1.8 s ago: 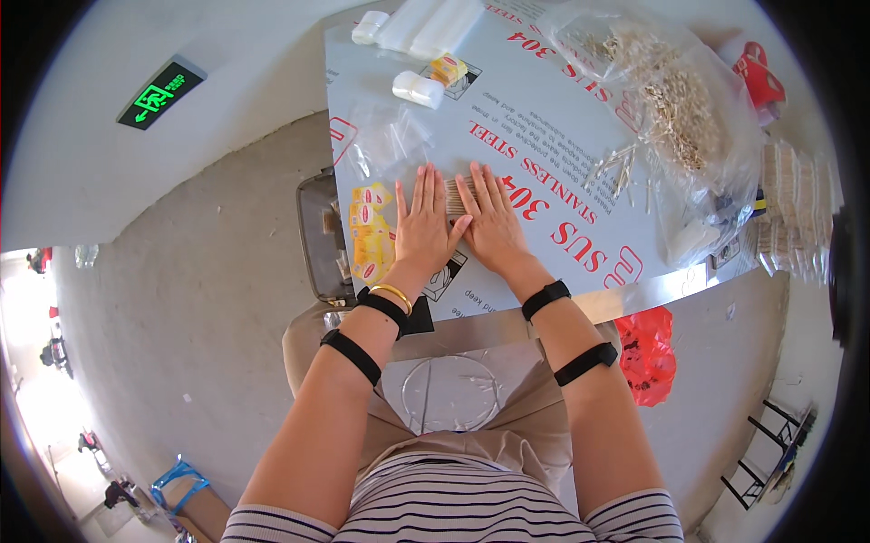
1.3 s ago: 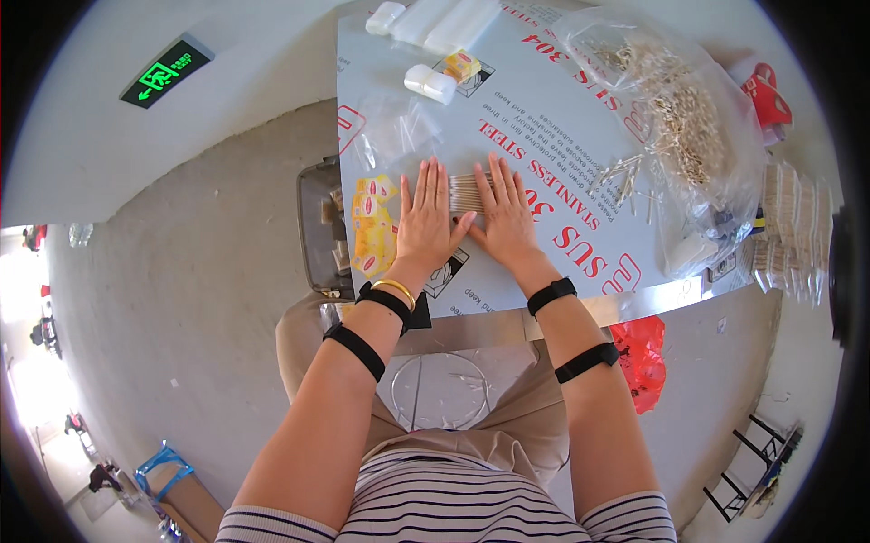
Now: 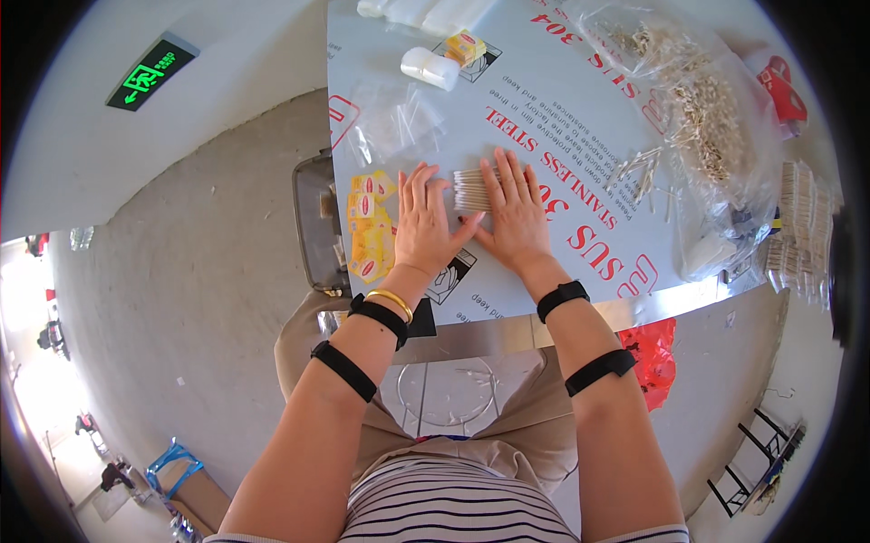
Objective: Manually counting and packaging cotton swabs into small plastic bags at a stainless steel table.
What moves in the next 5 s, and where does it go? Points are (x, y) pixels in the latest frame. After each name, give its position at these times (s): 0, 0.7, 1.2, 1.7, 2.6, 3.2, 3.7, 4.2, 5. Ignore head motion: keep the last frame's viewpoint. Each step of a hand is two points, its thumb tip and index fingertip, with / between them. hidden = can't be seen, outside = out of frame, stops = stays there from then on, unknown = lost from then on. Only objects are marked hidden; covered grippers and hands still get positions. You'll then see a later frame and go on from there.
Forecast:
bunch of wooden cotton swabs: (474, 190) (475, 189) (474, 191) (474, 190) (472, 190) (477, 193) (472, 196) (473, 196) (427, 268)
left hand: (477, 214)/(447, 183) (476, 215)/(446, 191) (478, 214)/(446, 193) (478, 215)/(446, 196) (465, 178)/(459, 166) (463, 181)/(458, 176) (474, 217)/(443, 166) (467, 219)/(433, 167) (337, 298)/(333, 294)

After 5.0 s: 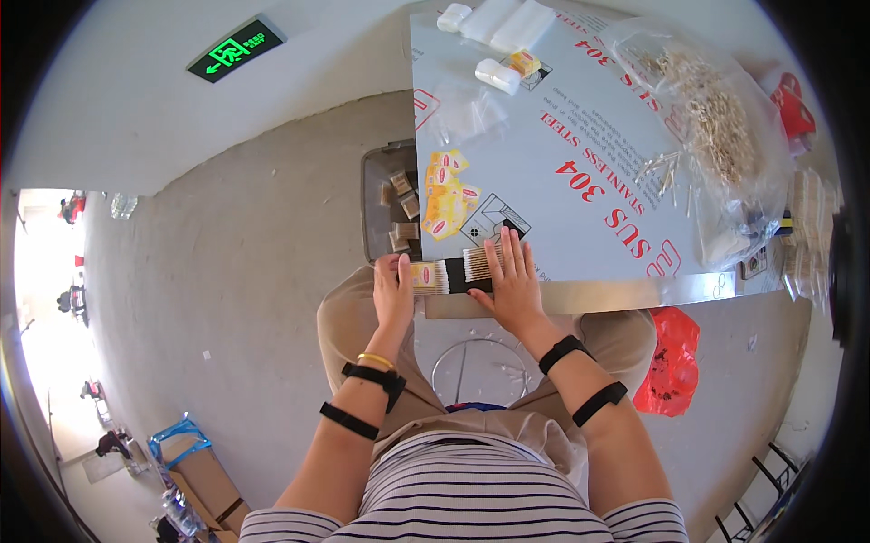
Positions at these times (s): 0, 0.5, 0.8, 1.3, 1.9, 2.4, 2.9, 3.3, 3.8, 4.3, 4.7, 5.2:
bunch of wooden cotton swabs: (484, 240) (457, 276) (451, 276) (446, 276) (435, 277) (436, 275) (436, 276) (434, 275) (436, 271) (421, 271) (423, 270) (411, 266)
small clear bag with yellow label: (426, 277) (427, 278) (423, 277) (424, 277) (430, 277) (431, 275) (434, 276) (432, 275) (432, 272) (421, 271) (423, 270) (411, 266)
left hand: (402, 259)/(395, 260) (400, 251)/(417, 266) (395, 251)/(413, 266) (389, 251)/(407, 267) (403, 256)/(410, 269) (399, 261)/(414, 280) (407, 262)/(423, 273) (405, 264)/(415, 274) (420, 263)/(417, 265) (424, 263)/(421, 263) (423, 263)/(423, 263) (415, 260)/(415, 258)

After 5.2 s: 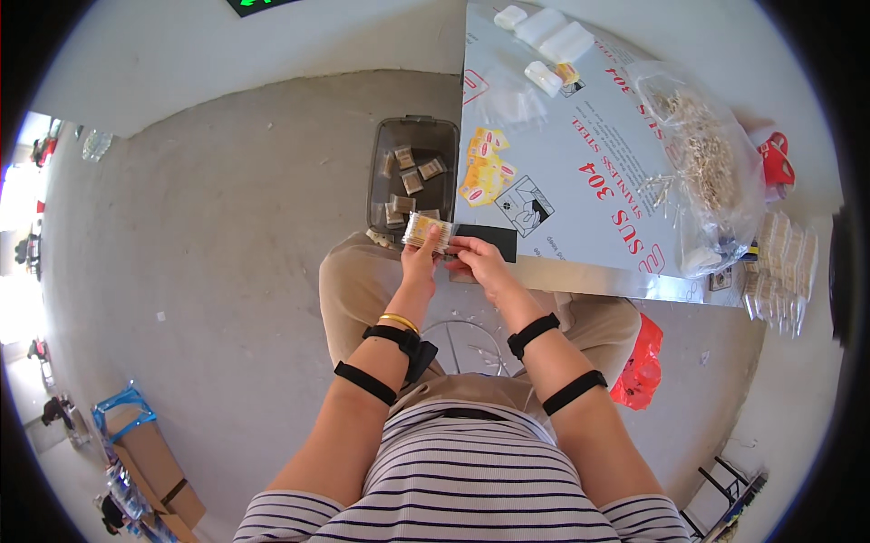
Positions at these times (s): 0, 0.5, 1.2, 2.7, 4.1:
bunch of wooden cotton swabs: (428, 232) (402, 230) (485, 308) (569, 369) (512, 272)
small clear bag with yellow label: (428, 232) (402, 230) (485, 308) (569, 373) (512, 272)
left hand: (434, 226)/(429, 225) (394, 229)/(405, 227) (441, 297)/(505, 289) (535, 396)/(559, 403) (508, 274)/(505, 268)
right hand: (457, 251)/(447, 240) (435, 253)/(422, 241) (489, 352)/(520, 328) (620, 330)/(622, 299) (528, 277)/(532, 274)

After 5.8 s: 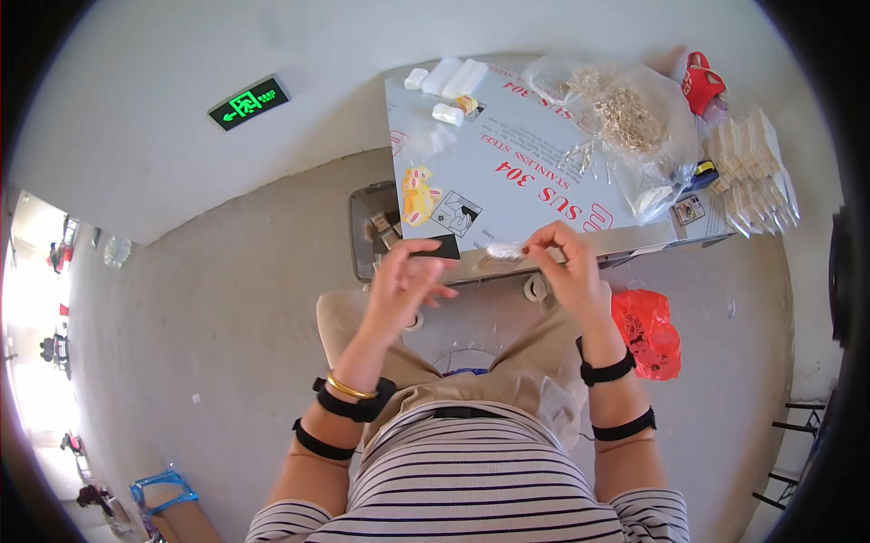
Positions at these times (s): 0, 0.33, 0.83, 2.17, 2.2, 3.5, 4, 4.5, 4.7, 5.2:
bunch of wooden cotton swabs: (506, 251) (482, 266) (488, 273) (487, 343) (487, 343) (474, 294) (475, 285) (476, 286) (480, 297) (448, 283)
small clear bag with yellow label: (506, 251) (482, 269) (490, 276) (487, 343) (487, 343) (477, 293) (479, 284) (481, 284) (483, 294) (452, 284)
left hand: (429, 267)/(428, 252) (484, 300)/(475, 265) (486, 324)/(485, 312) (507, 346)/(517, 325) (507, 346)/(517, 326) (443, 290)/(449, 271) (440, 296)/(453, 278) (440, 306)/(441, 272) (464, 296)/(447, 252) (431, 271)/(429, 274)
right hand: (534, 251)/(537, 247) (513, 286)/(514, 279) (511, 311)/(513, 278) (501, 323)/(499, 300) (501, 323)/(498, 301) (526, 275)/(527, 268) (535, 271)/(535, 267) (533, 270)/(533, 271) (520, 274)/(521, 273) (498, 291)/(503, 284)

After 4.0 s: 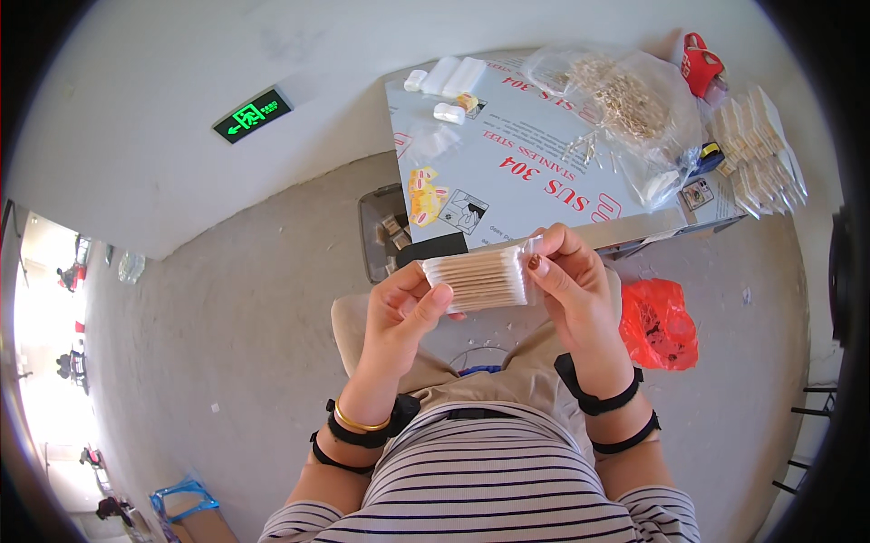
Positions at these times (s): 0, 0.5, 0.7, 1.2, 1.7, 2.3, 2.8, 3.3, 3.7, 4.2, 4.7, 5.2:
bunch of wooden cotton swabs: (477, 280) (478, 280) (483, 291) (451, 280) (461, 277) (467, 321) (481, 331) (495, 326) (466, 299) (478, 297) (483, 311) (480, 318)
small clear bag with yellow label: (481, 278) (482, 278) (486, 288) (455, 280) (463, 275) (467, 323) (481, 331) (498, 326) (470, 299) (478, 297) (483, 311) (480, 318)
left hand: (443, 292)/(456, 273) (444, 302)/(444, 268) (466, 291)/(447, 248) (433, 268)/(432, 271) (460, 289)/(453, 260) (457, 322)/(476, 309) (481, 338)/(475, 316) (488, 341)/(484, 316) (483, 321)/(469, 287) (474, 301)/(476, 286) (488, 325)/(483, 301) (486, 331)/(482, 306)
right hand: (536, 262)/(536, 258) (534, 261)/(534, 262) (521, 266)/(522, 265) (502, 285)/(506, 278) (499, 282)/(505, 270) (475, 359)/(453, 277) (493, 342)/(452, 280) (482, 343)/(457, 288) (505, 294)/(466, 275) (496, 321)/(468, 253) (485, 317)/(471, 250) (491, 326)/(467, 253)

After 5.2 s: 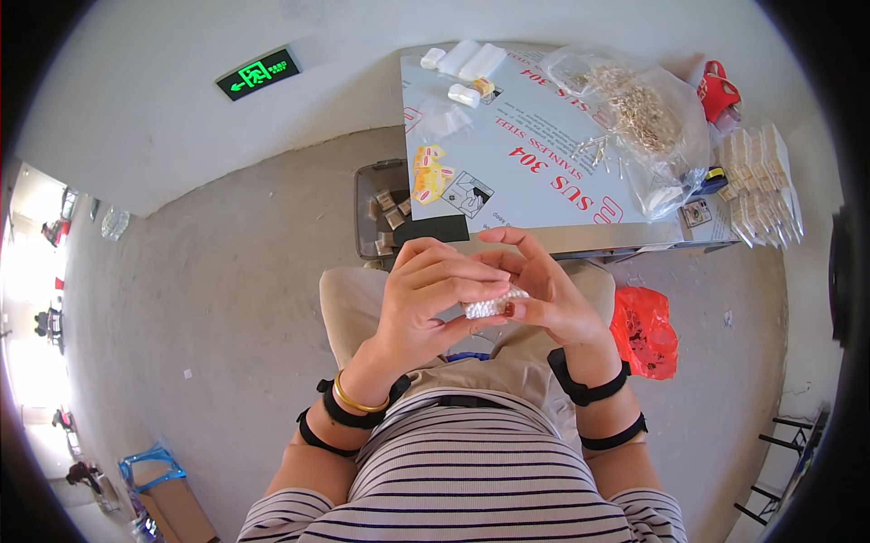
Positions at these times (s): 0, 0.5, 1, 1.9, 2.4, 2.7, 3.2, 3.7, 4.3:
bunch of wooden cotton swabs: (495, 303) (494, 298) (489, 295) (339, 206) hidden hidden hidden hidden hidden
small clear bag with yellow label: (495, 303) (494, 298) (489, 295) (339, 206) hidden hidden hidden hidden hidden
left hand: (498, 317)/(500, 291) (474, 303)/(491, 287) (485, 305)/(494, 276) (291, 204)/(324, 197) (329, 203)/(347, 206) (367, 225)/(371, 209) (439, 224)/(443, 208) (489, 232)/(490, 229) (512, 186)/(512, 163)
right hand: (509, 312)/(484, 234) (492, 316)/(482, 240) (493, 309)/(475, 244) (516, 285)/(493, 258) (521, 278)/(506, 269) (508, 266)/(494, 251) (514, 239)/(517, 223) (549, 232)/(550, 227) (645, 159)/(649, 153)

